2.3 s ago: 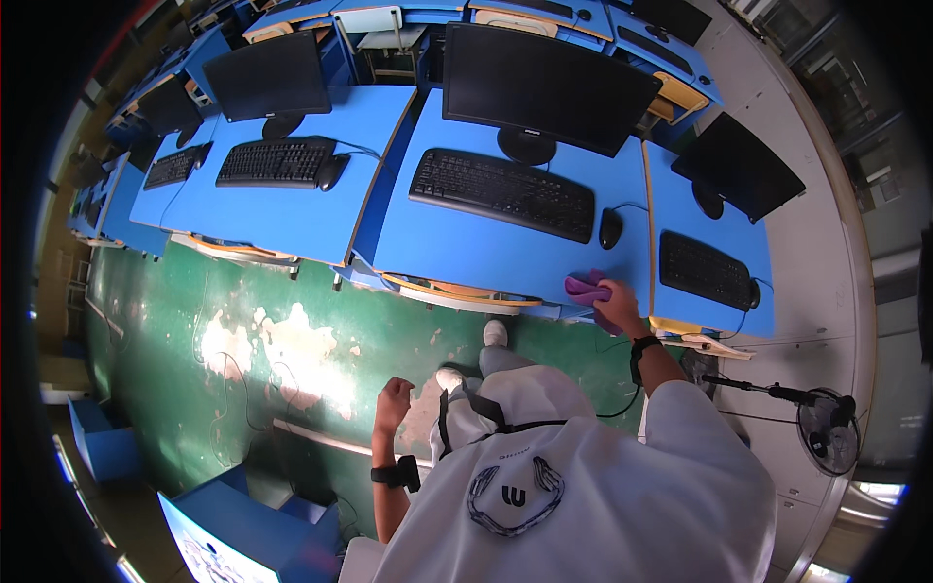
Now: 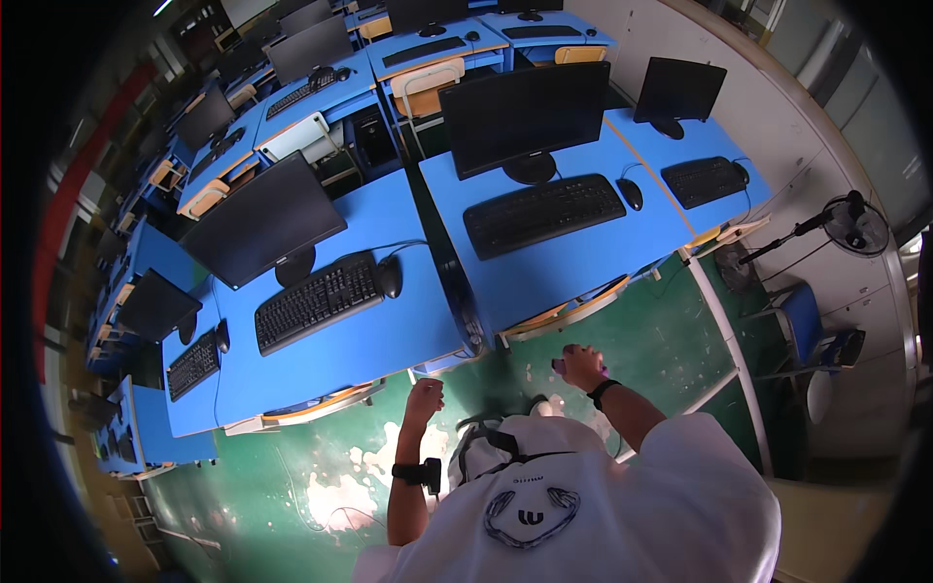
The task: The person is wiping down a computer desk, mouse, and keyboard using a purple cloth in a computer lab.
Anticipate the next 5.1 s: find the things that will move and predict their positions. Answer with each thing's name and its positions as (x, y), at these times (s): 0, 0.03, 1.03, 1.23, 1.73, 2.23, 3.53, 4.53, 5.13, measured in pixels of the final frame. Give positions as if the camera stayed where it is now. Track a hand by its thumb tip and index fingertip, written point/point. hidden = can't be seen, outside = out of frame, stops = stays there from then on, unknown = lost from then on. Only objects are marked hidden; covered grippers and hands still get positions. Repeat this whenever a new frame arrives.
purple cloth: (563, 361) (570, 368) (586, 473) (589, 451) (550, 398) (492, 381) (362, 362) stops
black wired mouse: (391, 277) (391, 277) (391, 277) (391, 277) (391, 277) (391, 277) (391, 277) (394, 270) (503, 240)
left hand: (436, 383)/(437, 382) (442, 378)/(443, 377) (493, 262)/(474, 259) (489, 266)/(479, 264) (376, 347)/(383, 350) (310, 351)/(317, 347) (314, 334)/(318, 331) (287, 333)/(301, 330) (281, 333)/(292, 326)
right hand: (560, 373)/(566, 358) (567, 375)/(574, 361) (592, 468)/(597, 471) (594, 444)/(602, 444) (549, 391)/(559, 382) (496, 380)/(504, 364) (373, 368)/(375, 346) (391, 294)/(396, 261) (505, 259)/(517, 233)

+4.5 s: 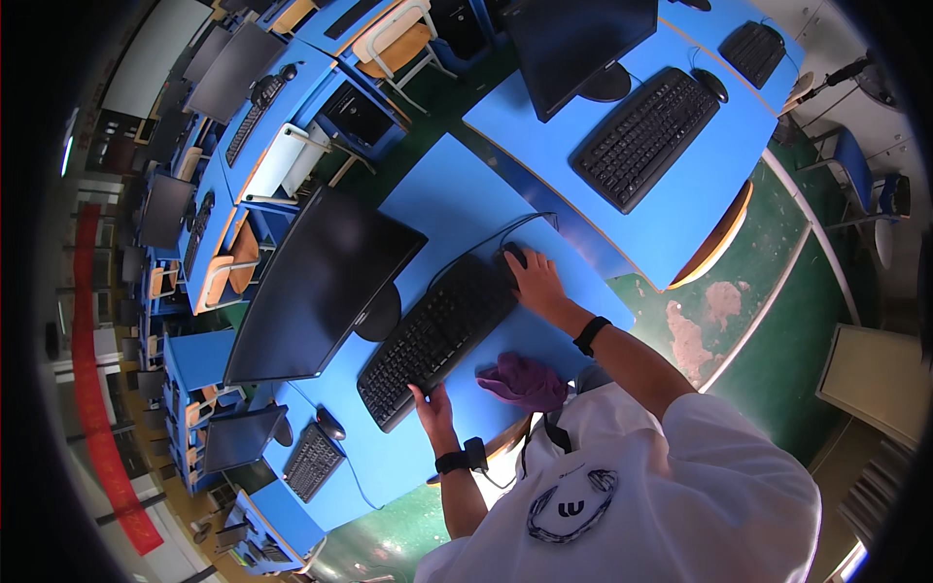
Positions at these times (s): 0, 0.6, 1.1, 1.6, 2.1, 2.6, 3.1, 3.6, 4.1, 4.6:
purple cloth: (523, 382) (523, 382) (523, 382) (523, 382) (515, 390) (509, 383) (501, 208) (467, 225) (408, 310) (402, 311)
black keyboard with rounded edges: (436, 341) (437, 343) (438, 346) (437, 368) (439, 357) (434, 374) (455, 363) (447, 383) (427, 387) (431, 399)
black wired mouse: (513, 264) (625, 180) (632, 195) (648, 232) (645, 240) stops
left hand: (407, 388)/(418, 374) (405, 397)/(408, 376) (405, 401)/(411, 380) (422, 402)/(425, 387) (430, 401)/(428, 395) (419, 424)/(411, 409) (419, 451)/(409, 417) (442, 460)/(430, 434) (422, 464)/(410, 436) (437, 467)/(425, 441)
right hand: (518, 291)/(508, 251) (632, 200)/(635, 166) (636, 214)/(640, 180) (653, 247)/(660, 210) (524, 378)/(518, 347) (520, 387)/(503, 365) (506, 229)/(514, 202) (476, 248)/(473, 220) (432, 324)/(411, 309) (421, 339)/(403, 326)

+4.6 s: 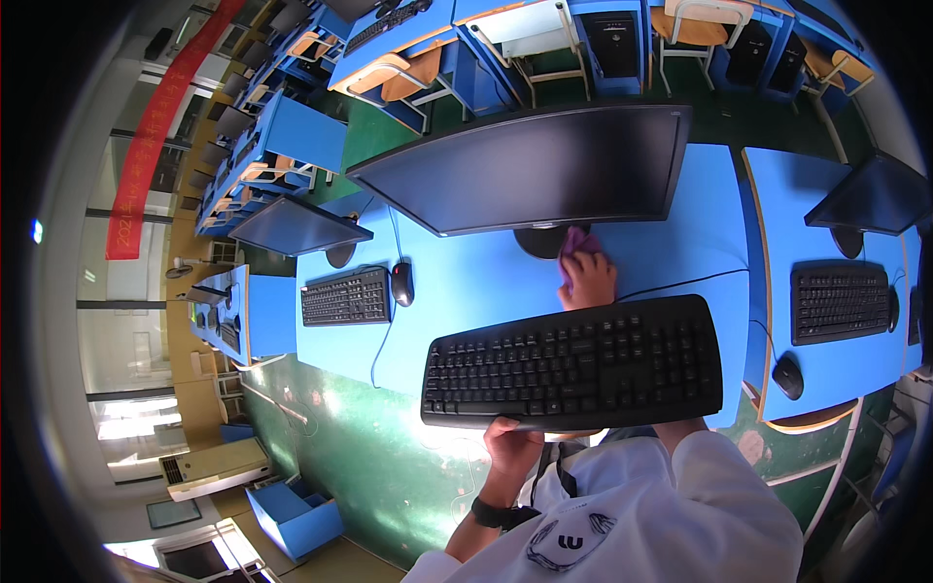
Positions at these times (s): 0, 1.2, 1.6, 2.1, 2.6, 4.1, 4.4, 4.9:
purple cloth: (576, 249) (450, 267) (452, 250) (440, 384) (571, 398) (741, 311) (738, 272) (642, 247)
black keyboard with rounded edges: (571, 366) (535, 322) (508, 328) (533, 347) (586, 362) (631, 362) (634, 379) (608, 363)
left hand: (511, 424)/(516, 390) (531, 376)/(533, 373) (524, 386)/(515, 373) (548, 401)/(540, 389) (537, 392)/(542, 379) (536, 397)/(548, 374) (541, 410)/(550, 379) (528, 409)/(538, 379)
right hand: (568, 286)/(565, 263) (465, 290)/(451, 272) (462, 276)/(455, 260) (457, 395)/(446, 392) (569, 404)/(565, 402) (720, 327)/(735, 311) (722, 282)/(745, 269) (625, 265)/(637, 242)

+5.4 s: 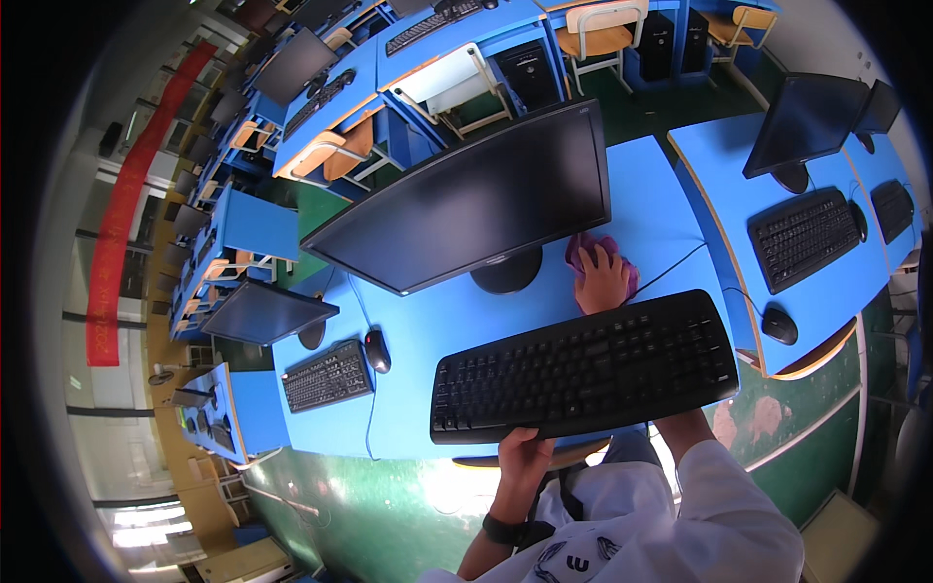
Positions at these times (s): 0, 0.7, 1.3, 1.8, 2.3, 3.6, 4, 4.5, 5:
purple cloth: (595, 258) (485, 289) (473, 418) (663, 373) (733, 378) hidden (643, 382) (725, 476) (735, 425)
black keyboard with rounded edges: (583, 372) (505, 360) (506, 362) (580, 371) (581, 385) (512, 391) (530, 370) (530, 352) (521, 342)
left hand: (529, 433)/(529, 406) (530, 405)/(526, 396) (542, 405)/(531, 395) (517, 405)/(517, 384) (518, 426)/(515, 404) (448, 434)/(453, 402) (464, 413)/(467, 392) (500, 386)/(496, 389) (510, 378)/(504, 369)
right hand: (580, 277)/(584, 249) (536, 346)/(527, 326) (495, 426)/(484, 424) (670, 383)/(666, 378) (734, 376)/(741, 364) (511, 375)/(505, 366) (644, 401)/(640, 393) (732, 459)/(738, 454) (746, 412)/(751, 404)

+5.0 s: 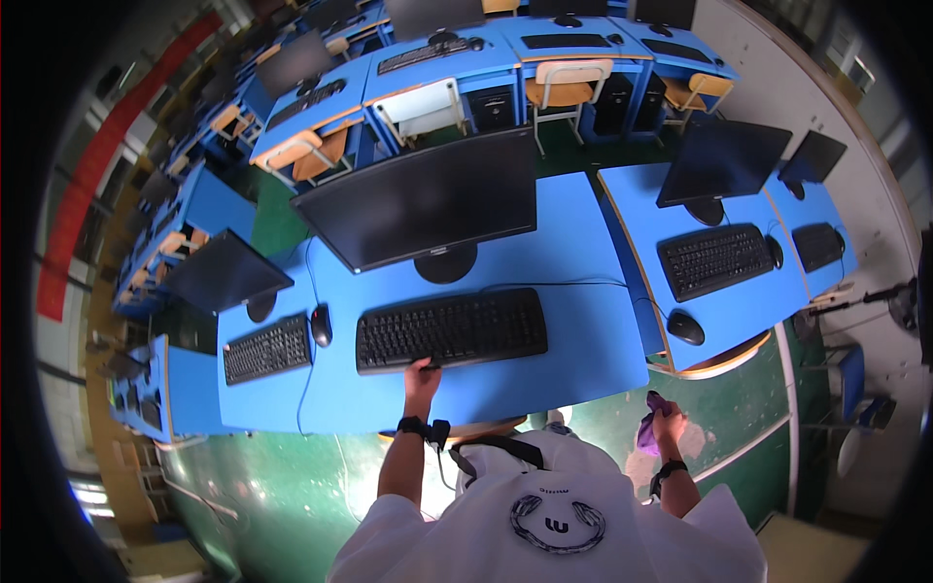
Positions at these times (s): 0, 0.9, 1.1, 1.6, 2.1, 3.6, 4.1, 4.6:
purple cloth: (650, 424) (696, 354) (694, 358) (686, 356) (597, 334) (463, 425) (327, 410) (313, 407)
black wired mouse: (685, 328) (677, 324) (679, 324) (680, 324) (583, 297) (582, 311) stops
left hand: (437, 364)/(433, 357) (428, 379)/(433, 379) (414, 374)/(418, 374) (429, 394)/(428, 389) (383, 432)/(384, 429) (359, 501)/(359, 500) (302, 513)/(294, 515) (267, 440)/(270, 435)
right hand: (660, 412)/(665, 406) (676, 342)/(687, 324) (676, 343)/(690, 317) (672, 335)/(683, 331) (571, 310)/(586, 314) (468, 381)/(484, 359) (330, 381)/(342, 364) (335, 383)/(346, 372)

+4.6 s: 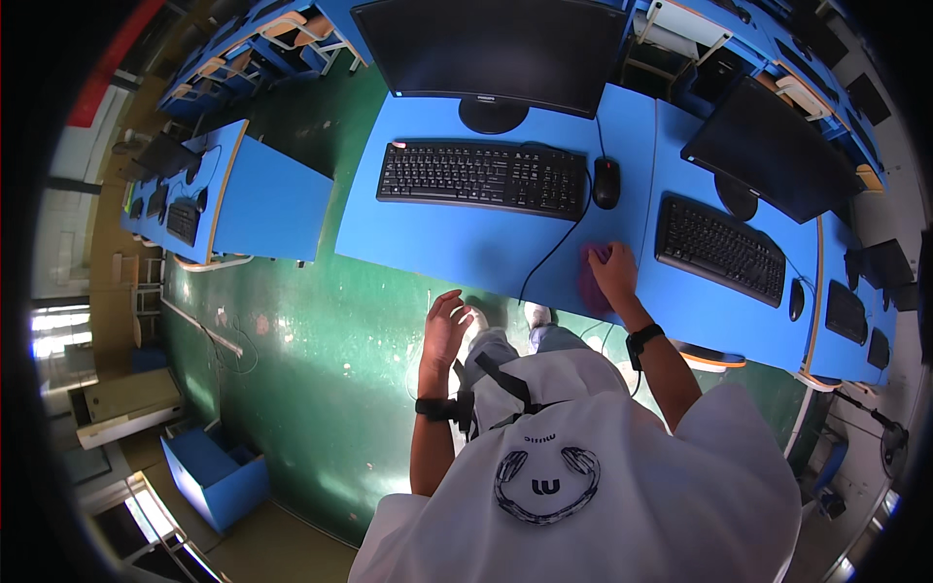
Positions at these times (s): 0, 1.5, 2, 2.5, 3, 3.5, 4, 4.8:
purple cloth: (593, 280) (592, 270) (592, 270) (592, 270) (595, 268) (635, 158) (562, 131) (591, 236)
black rectangular keyboard with sticker: (483, 178) (483, 187) (481, 172) (483, 171) (431, 183) (341, 290) (353, 348) (347, 333)
black mouse with red light: (606, 182) (606, 177) (587, 161) (695, 224) stops
left hand: (454, 300)/(458, 292) (448, 218)/(446, 216) (442, 197)/(446, 191) (439, 187)/(452, 185) (361, 208)/(376, 203) (286, 336)/(291, 324) (316, 408)/(316, 395) (302, 366)/(309, 358)
right hand: (592, 254)/(609, 247) (596, 194)/(614, 179) (578, 166)/(600, 163) (682, 233)/(709, 221) (575, 307)/(601, 271) (619, 174)/(646, 157) (561, 143)/(572, 124) (585, 253)/(592, 232)

